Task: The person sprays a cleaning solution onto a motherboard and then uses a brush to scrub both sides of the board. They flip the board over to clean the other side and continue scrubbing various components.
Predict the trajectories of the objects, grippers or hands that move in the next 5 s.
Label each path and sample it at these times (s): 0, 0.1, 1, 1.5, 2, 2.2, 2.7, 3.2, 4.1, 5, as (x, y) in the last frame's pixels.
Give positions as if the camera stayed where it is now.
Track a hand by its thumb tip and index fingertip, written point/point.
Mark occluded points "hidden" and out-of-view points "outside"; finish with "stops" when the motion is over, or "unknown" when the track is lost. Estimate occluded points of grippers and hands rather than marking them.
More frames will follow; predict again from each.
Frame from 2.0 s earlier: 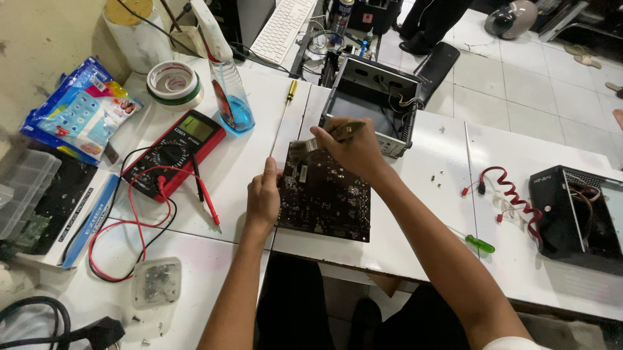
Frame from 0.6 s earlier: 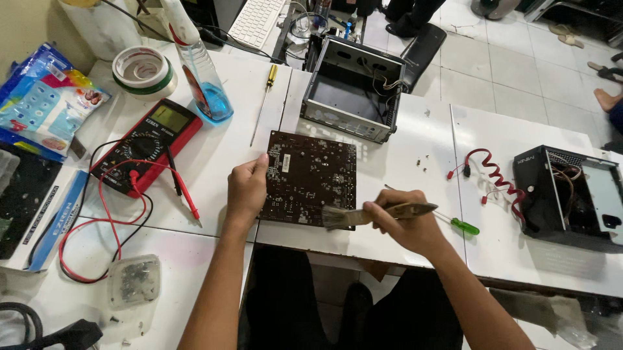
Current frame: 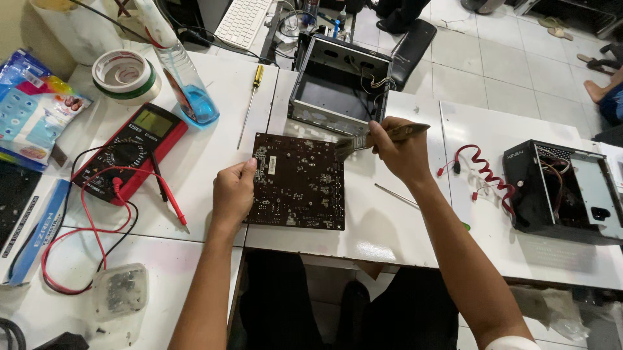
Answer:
motherboard: (297, 182) (297, 181) (299, 186) (297, 186) (299, 185) (298, 185) (296, 185) (303, 163) (352, 201) (322, 201)
wooden-handled paintbrush: (380, 139) (382, 140) (368, 197) (333, 179) (311, 189) (315, 139) (314, 173) (394, 177) (409, 191) (392, 220)
left hand: (249, 157)/(254, 184) (249, 158)/(253, 185) (250, 160)/(253, 188) (253, 161)/(254, 189) (253, 160)/(255, 187) (246, 156)/(252, 187) (241, 148)/(259, 182) (278, 156)/(282, 154) (345, 237)/(347, 233) (285, 239)/(300, 223)
right hand: (368, 122)/(369, 142) (367, 122)/(369, 140) (342, 195)/(360, 213) (316, 174)/(326, 191) (294, 187)/(307, 202) (300, 126)/(311, 143) (300, 163)/(306, 178) (405, 160)/(391, 168) (414, 178)/(400, 178) (378, 216)/(383, 214)

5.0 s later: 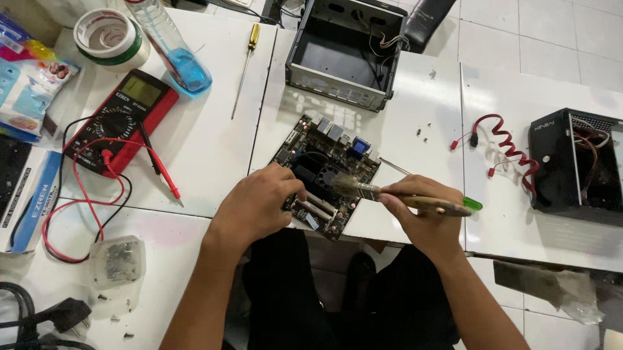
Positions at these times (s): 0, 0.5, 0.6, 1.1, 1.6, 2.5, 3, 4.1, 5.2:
motherboard: (321, 175) (316, 176) (316, 176) (315, 178) (314, 171) (293, 159) stops
wooden-handled paintbrush: (394, 197) (324, 196) (304, 188) (306, 191) (348, 217) (361, 225) (369, 152) (359, 148) (359, 127)
left hand: (282, 214)/(298, 198) (286, 165)/(289, 157) (285, 165)/(285, 155) (283, 162)/(285, 161) (270, 153)/(279, 155) (309, 170)/(314, 151) stops
right hand: (378, 192)/(384, 191) (314, 192)/(312, 192) (293, 185)/(293, 184) (296, 192)/(299, 197) (335, 215)/(340, 223) (346, 226)/(359, 234) (355, 151)/(361, 165) (347, 143)/(358, 158) (341, 119)/(352, 137)

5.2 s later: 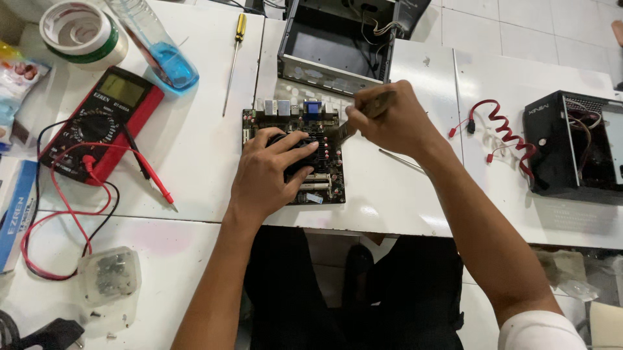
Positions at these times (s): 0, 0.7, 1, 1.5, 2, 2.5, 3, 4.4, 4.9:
motherboard: (294, 155) (294, 155) (295, 155) (296, 153) (294, 153) (295, 152) (295, 156) (267, 163) (274, 149)
wooden-handled paintbrush: (360, 117) (359, 119) (366, 126) (369, 138) (359, 184) (376, 184) (386, 198) (350, 121) (350, 121)
spray bottle of blue cleaner: (156, 47) (156, 47) (156, 47) (156, 47) (156, 47) (156, 47) (156, 47) (122, 24) (357, 170)
left hand: (310, 165)/(316, 146) (310, 165)/(316, 146) (309, 165)/(315, 146) (309, 164)/(315, 146) (311, 164)/(315, 145) (311, 161)/(316, 141) (314, 159)/(315, 138) (286, 157)/(281, 141) (294, 149)/(284, 126)
right hand: (342, 109)/(354, 128) (337, 109)/(349, 129) (352, 119)/(361, 134) (354, 126)/(365, 144) (346, 178)/(359, 195) (366, 177)/(380, 194) (374, 186)/(385, 208) outside (316, 119)/(347, 77)

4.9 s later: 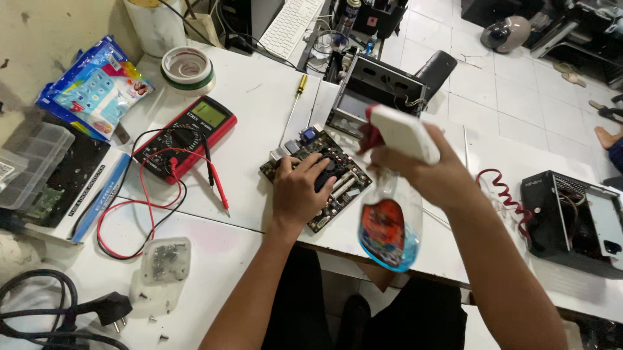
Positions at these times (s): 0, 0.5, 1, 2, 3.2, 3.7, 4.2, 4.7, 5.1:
wooden-handled paintbrush: (384, 165) (384, 165) (384, 165) (384, 165) (384, 165) (384, 165) (384, 165) (382, 212) (369, 159)
spray bottle of blue cleaner: (393, 199) (412, 239) (407, 238) (374, 209) (368, 116) (256, 68) (260, 80) stops
left hand: (332, 181)/(328, 161) (327, 191)/(325, 160) (290, 168)/(288, 149) (286, 172)/(281, 159) (329, 180)/(325, 170) (328, 182)/(328, 176) (333, 184)/(330, 172) (331, 185)/(325, 164) (324, 199)/(322, 146)
right hand: (372, 155)/(396, 130) (376, 189)/(372, 188) (369, 179)/(369, 179) (318, 151)/(333, 155) (360, 39)/(359, 49) (230, 15)/(247, 35) (371, 174)/(357, 152) (375, 217)/(377, 209) (369, 157)/(361, 157)

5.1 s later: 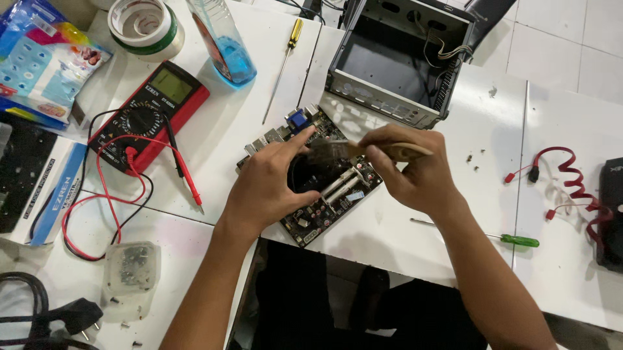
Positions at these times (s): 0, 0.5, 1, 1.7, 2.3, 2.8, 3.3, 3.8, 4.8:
motherboard: (310, 176) (308, 176) (309, 175) (318, 176) (318, 170) (312, 161) (318, 157) (320, 169) (324, 167)
wooden-handled paintbrush: (368, 151) (375, 168) (360, 190) (377, 162) (352, 182) (352, 171) (356, 164) (368, 145) (407, 134)
left hand: (316, 193)/(313, 126) (315, 194)/(308, 123) (292, 214)/(310, 141) (305, 190)/(314, 167) (296, 146)/(297, 144) (285, 141)/(286, 155) (291, 147)/(294, 157) (295, 148)/(298, 165) (316, 175)/(302, 172)
right hand: (369, 146)/(359, 146) (379, 159)/(369, 171) (359, 176)/(356, 195) (379, 148)/(375, 170) (359, 169)/(349, 182) (359, 156)/(350, 164) (362, 139)/(348, 154) (377, 122)/(364, 150) (409, 114)/(399, 134)

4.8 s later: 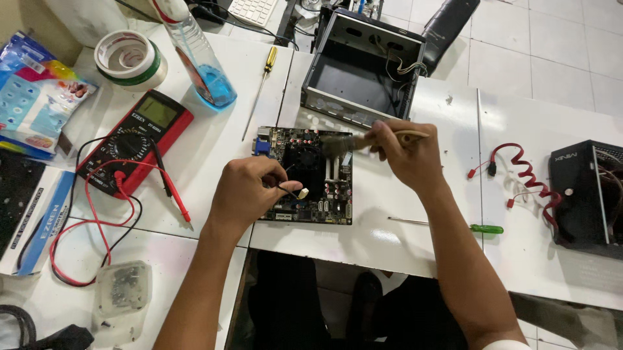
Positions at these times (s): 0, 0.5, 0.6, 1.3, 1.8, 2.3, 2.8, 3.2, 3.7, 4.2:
wooden-handled paintbrush: (374, 140) (389, 171) (387, 152) (381, 145) (387, 136) (385, 179) (367, 180) (368, 172) (368, 188) (359, 188)
left hand: (298, 184)/(284, 182) (308, 184)/(305, 167) (307, 181)/(307, 167) (307, 182)/(305, 169) (308, 183)/(307, 170) (307, 183)/(307, 168) (304, 177)/(303, 169) (312, 180)/(307, 168) (314, 185)/(307, 166) (314, 185)/(308, 165)
right hand: (374, 123)/(367, 141) (379, 143)/(380, 170) (385, 127)/(381, 153) (375, 125)/(375, 152) (389, 116)/(381, 138) (365, 164)/(371, 188) (356, 164)/(356, 184) (359, 155)/(367, 183) (354, 169)/(363, 194) (347, 170)/(356, 196)

